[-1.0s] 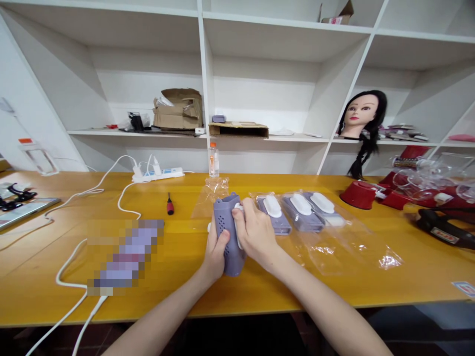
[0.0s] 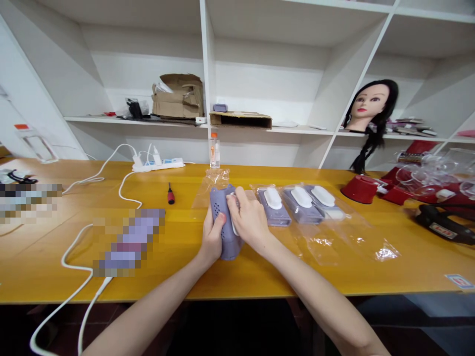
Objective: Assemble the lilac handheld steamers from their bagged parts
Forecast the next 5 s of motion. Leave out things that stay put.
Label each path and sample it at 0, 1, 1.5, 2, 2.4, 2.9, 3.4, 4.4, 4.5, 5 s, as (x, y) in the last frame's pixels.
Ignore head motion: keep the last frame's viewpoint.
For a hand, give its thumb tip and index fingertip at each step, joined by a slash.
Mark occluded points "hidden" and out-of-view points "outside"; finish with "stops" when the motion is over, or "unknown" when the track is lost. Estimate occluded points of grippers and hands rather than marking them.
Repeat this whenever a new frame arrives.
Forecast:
lilac steamer body: (225, 223) (227, 219) (210, 205) (214, 214) (200, 207) (230, 241) (230, 246) stops
white oval brush head: (233, 214) (240, 205) (226, 198) (213, 198) (194, 192) (235, 249) (232, 257) (235, 256) (236, 257) (235, 253)
small white rectangular insert: hidden hidden hidden hidden hidden (259, 180) (255, 211) (253, 214) (253, 214) (249, 210)
left hand: (224, 209)/(225, 194) (242, 232)/(210, 194) (225, 215)/(208, 194) (198, 195)/(215, 192) (179, 190)/(200, 182) (231, 239)/(239, 230) (224, 247)/(242, 227) (229, 241)/(242, 233) (230, 241)/(245, 234) (229, 236)/(241, 229)
right hand: (229, 196)/(231, 199) (238, 233)/(225, 201) (245, 208)/(238, 201) (244, 194)/(243, 190) (218, 225)/(219, 216) (262, 181)/(257, 163) (257, 215)/(240, 198) (257, 222)/(242, 210) (257, 221)/(242, 210) (251, 218)/(240, 205)

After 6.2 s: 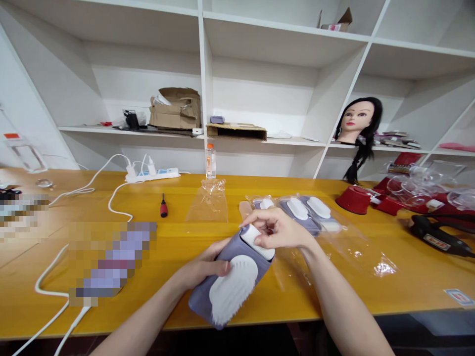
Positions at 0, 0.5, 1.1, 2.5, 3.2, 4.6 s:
lilac steamer body: (230, 279) (230, 277) (231, 272) (215, 238) (223, 259) (225, 255)
white oval brush head: (234, 288) (234, 285) (236, 282) (216, 226) (228, 255) (229, 239)
small white rectangular insert: (257, 240) (257, 239) (253, 236) (215, 199) (236, 214) hidden
translucent end cap: (246, 210) (246, 210) (246, 210) hidden (238, 210) (227, 220)
left hand: (232, 266)/(248, 240) (233, 262)/(248, 238) (233, 261)/(245, 235) (208, 214)/(226, 214) (225, 234)/(237, 229) (225, 226)/(241, 236)
right hand: (253, 241)/(244, 232) (253, 241)/(245, 230) (250, 240)/(243, 237) (238, 219)/(237, 215) (248, 215)/(234, 206) (234, 216)/(228, 219)

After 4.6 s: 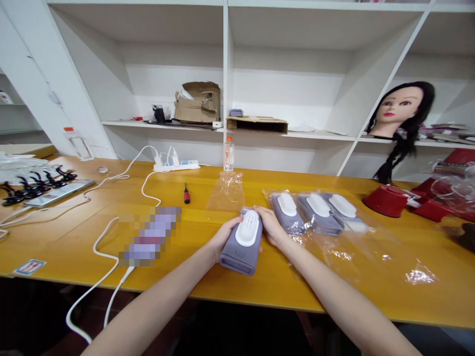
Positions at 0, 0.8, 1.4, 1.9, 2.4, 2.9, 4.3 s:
lilac steamer body: (243, 243) (243, 243) (243, 244) (243, 244) (216, 208) (225, 209) (232, 226)
white oval brush head: (248, 228) (248, 228) (248, 228) (249, 229) (211, 195) (223, 196) (238, 216)
clear plastic bag: (227, 191) (227, 191) (227, 191) (227, 191) (227, 191) (242, 194) (246, 182)
left hand: (244, 216)/(259, 227) (244, 216)/(259, 227) (245, 217)/(259, 226) (245, 218)/(258, 227) (206, 194)/(220, 190) (213, 197)/(226, 194) (231, 214)/(238, 215)
right hand: (253, 207)/(247, 210) (252, 207)/(248, 210) (252, 207)/(248, 211) (253, 208)/(247, 210) (241, 216)/(235, 209) (245, 218)/(243, 217) (257, 202)/(253, 204)

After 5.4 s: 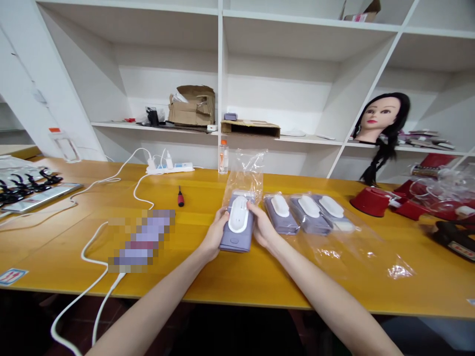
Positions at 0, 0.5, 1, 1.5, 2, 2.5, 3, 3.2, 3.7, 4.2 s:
lilac steamer body: (238, 223) (246, 216) (233, 199) (247, 208) (238, 204) (255, 195) (233, 211) stops
white oval brush head: (238, 215) (247, 206) (236, 187) (250, 199) (239, 193) (257, 185) (232, 199) (229, 203) stops
clear plastic bag: (245, 181) (252, 188) (233, 194) (249, 213) (237, 214) (249, 220) (233, 235) (231, 237) (235, 231) (234, 221)
left hand: (230, 211)/(231, 206) (242, 235)/(225, 198) (236, 217)/(225, 190) (248, 233)/(236, 202) (240, 223)/(231, 201) (211, 206)/(219, 199) (233, 213)/(238, 214) (232, 210)/(234, 211) (236, 215)/(225, 201) (232, 215)/(222, 203)
right hand: (245, 202)/(241, 203) (253, 200)/(247, 200) (241, 208)/(234, 212) (257, 195)/(249, 197) (246, 203)/(240, 205) (263, 195)/(258, 196) (246, 204)/(244, 216) (240, 208)/(239, 217) (242, 226)/(239, 213) (242, 226)/(240, 222)

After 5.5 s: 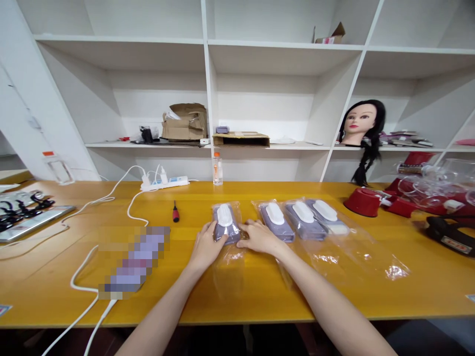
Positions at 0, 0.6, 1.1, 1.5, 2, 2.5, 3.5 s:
lilac steamer body: (226, 223) (225, 223) (225, 223) (225, 221) (218, 209) (217, 220) (202, 212)
white oval brush head: (225, 215) (224, 214) (224, 214) (226, 212) (218, 202) (215, 210) (200, 205)
clear plastic bag: (227, 242) (225, 246) (225, 246) (224, 245) (226, 235) (230, 235) (215, 222)
left hand: (224, 233)/(219, 221) (225, 234)/(221, 219) (220, 224)/(217, 222) (223, 225)/(218, 212) (223, 221)/(221, 214) (206, 212)/(213, 207) (183, 208)/(191, 198)
right hand: (237, 246)/(236, 226) (237, 244)/(236, 223) (233, 227)/(234, 231) (230, 233)/(227, 226) (232, 221)/(231, 213) (235, 229)/(233, 229) (227, 225)/(225, 231)

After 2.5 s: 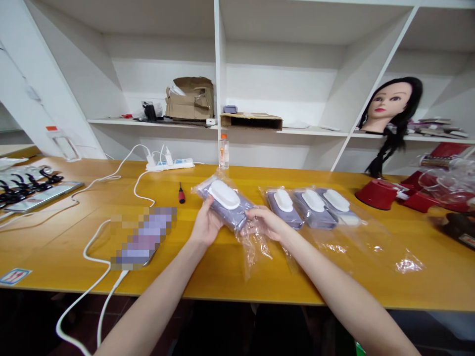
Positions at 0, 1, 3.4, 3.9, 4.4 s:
lilac steamer body: (226, 204) (212, 195) (257, 197) (250, 199) (239, 200)
white oval brush head: (224, 194) (209, 187) (256, 188) (248, 191) (239, 194)
translucent end cap: hidden hidden (233, 193) (227, 194) (218, 186)
clear plastic bag: (239, 220) (225, 206) (224, 195) (216, 193) (215, 190)
left hand: (215, 195)/(222, 191) (192, 189)/(200, 180) (234, 218)/(230, 216) (229, 217)/(224, 211) (224, 205)/(227, 202)
right hand: (245, 214)/(243, 214) (238, 210)/(234, 215) (278, 188)/(279, 190) (267, 194)/(273, 195) (257, 208)/(256, 202)

